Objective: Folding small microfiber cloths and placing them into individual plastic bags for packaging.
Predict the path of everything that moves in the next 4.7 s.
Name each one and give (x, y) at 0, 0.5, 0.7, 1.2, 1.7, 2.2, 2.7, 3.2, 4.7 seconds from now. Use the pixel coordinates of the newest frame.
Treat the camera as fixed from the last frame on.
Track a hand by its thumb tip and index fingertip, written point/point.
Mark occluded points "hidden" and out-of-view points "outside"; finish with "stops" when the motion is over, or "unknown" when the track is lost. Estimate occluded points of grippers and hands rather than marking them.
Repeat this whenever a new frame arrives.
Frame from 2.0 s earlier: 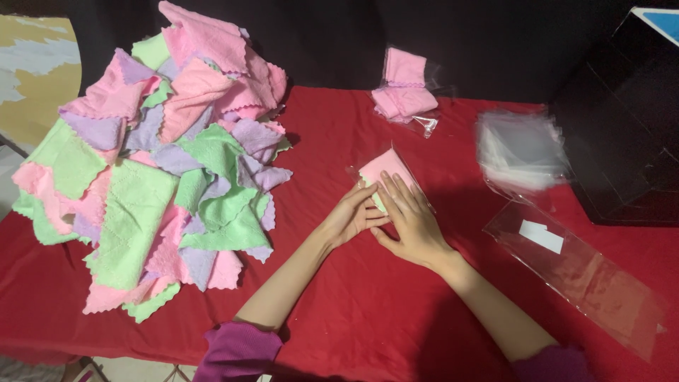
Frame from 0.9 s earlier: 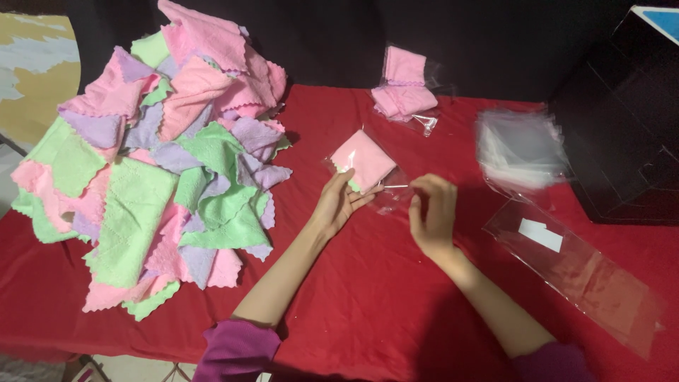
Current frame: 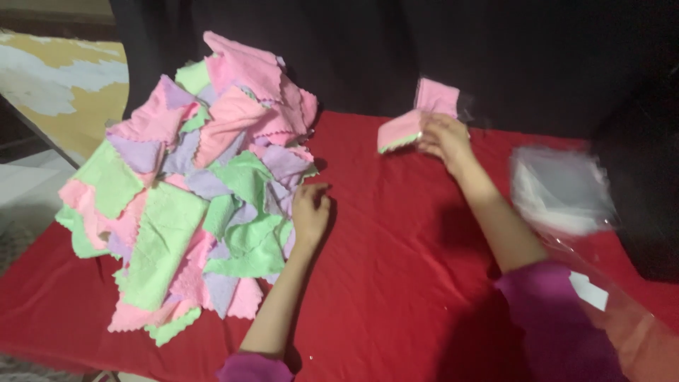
bagged folded pink and green cloth: (402, 132) (394, 113) stops
pink and lavender cloth: (244, 64) (244, 64) (244, 64) (244, 64) (275, 85) (418, 256) (381, 251) (397, 198) (404, 232)
left hand: (326, 197)/(328, 185) (335, 202)/(336, 193) (337, 204)/(338, 198) (285, 110)/(277, 88) (309, 139)/(319, 113) (417, 275)/(453, 269) (361, 244)/(391, 205) (395, 202)/(389, 162) (341, 249)/(343, 241)
right hand: (422, 125)/(429, 116) (392, 146)/(411, 129) (390, 249)/(388, 221) (415, 283)/(410, 253) (414, 284)/(409, 256) (436, 275)/(442, 247) (425, 258)/(434, 218) (387, 248)/(392, 223) (480, 264)/(475, 262)

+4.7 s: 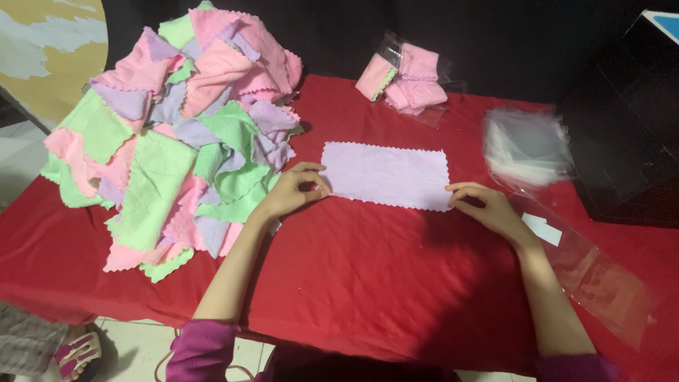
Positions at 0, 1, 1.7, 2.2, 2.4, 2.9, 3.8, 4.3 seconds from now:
pink and lavender cloth: (385, 176) (410, 178) (411, 178) (409, 180) (409, 179) (395, 176) (383, 173) (385, 174)
left hand: (328, 196)/(329, 188) (392, 159)/(382, 155) (391, 197)/(383, 161) (387, 207)/(373, 162) (384, 207)/(378, 162) (352, 169)/(361, 155) (365, 161)/(373, 150) (367, 150)/(376, 140)
right hand: (453, 205)/(448, 205) (453, 203)/(450, 197) (451, 207)/(446, 200) (453, 203)/(457, 181) (452, 189)/(459, 183) (413, 164)/(421, 162) (391, 196)/(385, 176) (405, 207)/(403, 202)

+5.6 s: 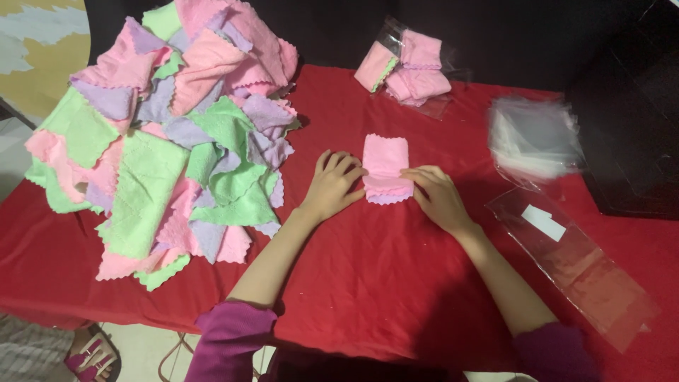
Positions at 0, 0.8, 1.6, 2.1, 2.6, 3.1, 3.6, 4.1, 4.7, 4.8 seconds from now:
pink and lavender cloth: (387, 170) (390, 177) (389, 178) (389, 178) (389, 178) (389, 178) (389, 178) (389, 178) (387, 178) (397, 185)
small clear plastic bag: hidden hidden hidden (529, 167) (477, 158) (446, 146) (391, 207) (358, 139) (350, 137) (343, 137)
left hand: (364, 192)/(363, 177) (372, 185)/(362, 188) (366, 177)/(366, 156) (343, 173)/(339, 153) (347, 168)/(346, 161) (349, 147)/(365, 158) (372, 208)/(382, 200) (351, 155)/(352, 152) (347, 153)/(347, 151) (343, 151)/(341, 149)
right hand: (413, 188)/(401, 178) (414, 179)/(416, 184) (458, 161)/(461, 143) (521, 167)/(528, 164) (493, 172)/(504, 172) (474, 160)/(461, 153) (411, 191)/(403, 192) (415, 188)/(422, 175) (396, 197)/(392, 186) (408, 191)/(405, 182)

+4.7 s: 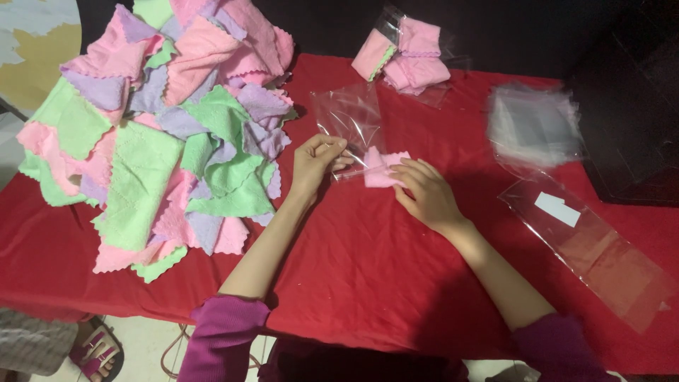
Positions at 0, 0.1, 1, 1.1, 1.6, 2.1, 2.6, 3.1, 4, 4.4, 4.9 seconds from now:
pink and lavender cloth: (386, 169) (396, 175) (403, 181) (407, 177) (418, 172) (418, 170) (417, 169) (418, 173) (420, 170) (406, 163) (387, 173)
small clear plastic bag: (348, 127) (340, 127) (358, 122) (361, 121) (359, 141) (363, 155) (364, 157) (369, 160) (363, 155) (352, 151) (359, 151)
left hand: (345, 143)/(345, 141) (341, 141)/(338, 139) (368, 148)/(365, 143) (372, 151)/(370, 147) (388, 168)/(379, 162) (395, 181)/(382, 157) (401, 183)/(385, 147) (405, 183)/(391, 150) (396, 178)/(394, 156) (384, 168)/(383, 158) (395, 176)/(386, 147)
right hand: (395, 187)/(391, 176) (407, 182)/(404, 172) (405, 174)/(408, 163) (410, 170)/(413, 162) (406, 170)/(433, 147) (417, 173)/(428, 160) (406, 174)/(436, 145) (415, 176)/(427, 172) (413, 170)/(440, 152) (404, 194)/(389, 173) (401, 192)/(392, 176)

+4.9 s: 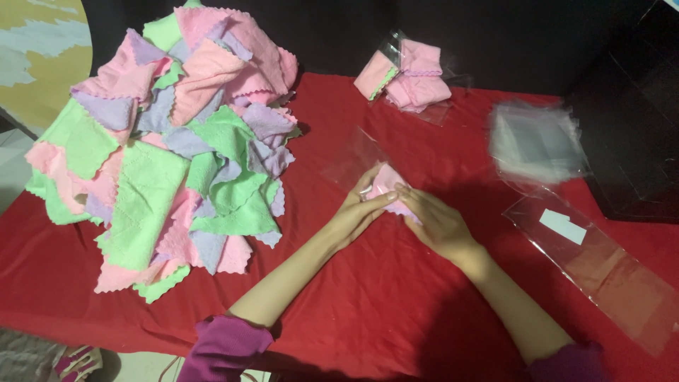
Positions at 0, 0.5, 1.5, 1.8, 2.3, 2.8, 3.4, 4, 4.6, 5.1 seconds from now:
pink and lavender cloth: (392, 191) (387, 187) (386, 183) (385, 183) (389, 183) (392, 187) (384, 177) (368, 164) (369, 118) (321, 89)
small clear plastic bag: (363, 169) (376, 178) (377, 179) (380, 181) (389, 183) (394, 188) (386, 179) (374, 168) (373, 114) (324, 95)
left hand: (399, 194)/(389, 165) (385, 185)/(392, 175) (381, 183)/(395, 179) (377, 176)/(395, 176) (366, 171)/(384, 169) (366, 173)/(391, 175) (374, 177)/(380, 168) (363, 170)/(357, 161) (319, 154)/(306, 140) (315, 154)/(322, 140)
right hand: (405, 210)/(397, 195) (384, 228)/(376, 194) (402, 212)/(391, 200) (401, 216)/(388, 201) (399, 214)/(384, 189) (407, 213)/(384, 190) (406, 208)/(386, 190) (427, 189)/(432, 167) (392, 109)/(392, 82) (383, 188)/(378, 169)

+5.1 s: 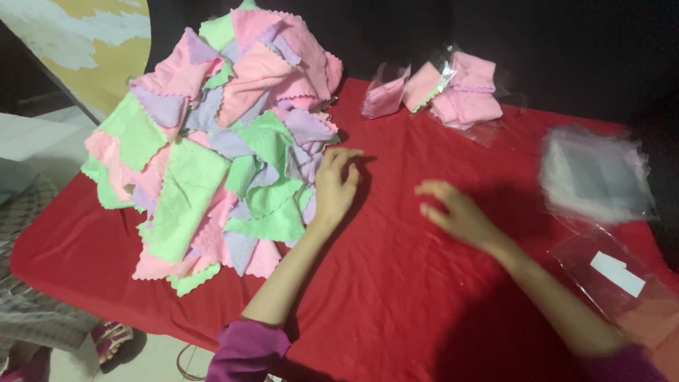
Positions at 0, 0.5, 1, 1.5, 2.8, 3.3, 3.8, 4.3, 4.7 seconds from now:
pink and green cloth: (253, 81) (253, 81) (253, 81) (253, 81) (472, 309) (446, 303) (447, 213) (430, 222) (427, 232)
left hand: (354, 167)/(363, 154) (371, 157)/(390, 138) (341, 88)/(346, 77) (297, 54)/(294, 52) (444, 276)/(451, 252) (390, 277)/(398, 265) (387, 169)/(393, 156) (362, 218)/(371, 211) (352, 197)/(360, 188)
right hand: (421, 209)/(417, 187) (453, 272)/(444, 242) (451, 273)/(442, 244) (452, 273)/(444, 244) (494, 258)/(480, 255) (482, 288)/(478, 287) (515, 202)/(508, 184) (487, 256)/(479, 245) (487, 260)/(479, 252)

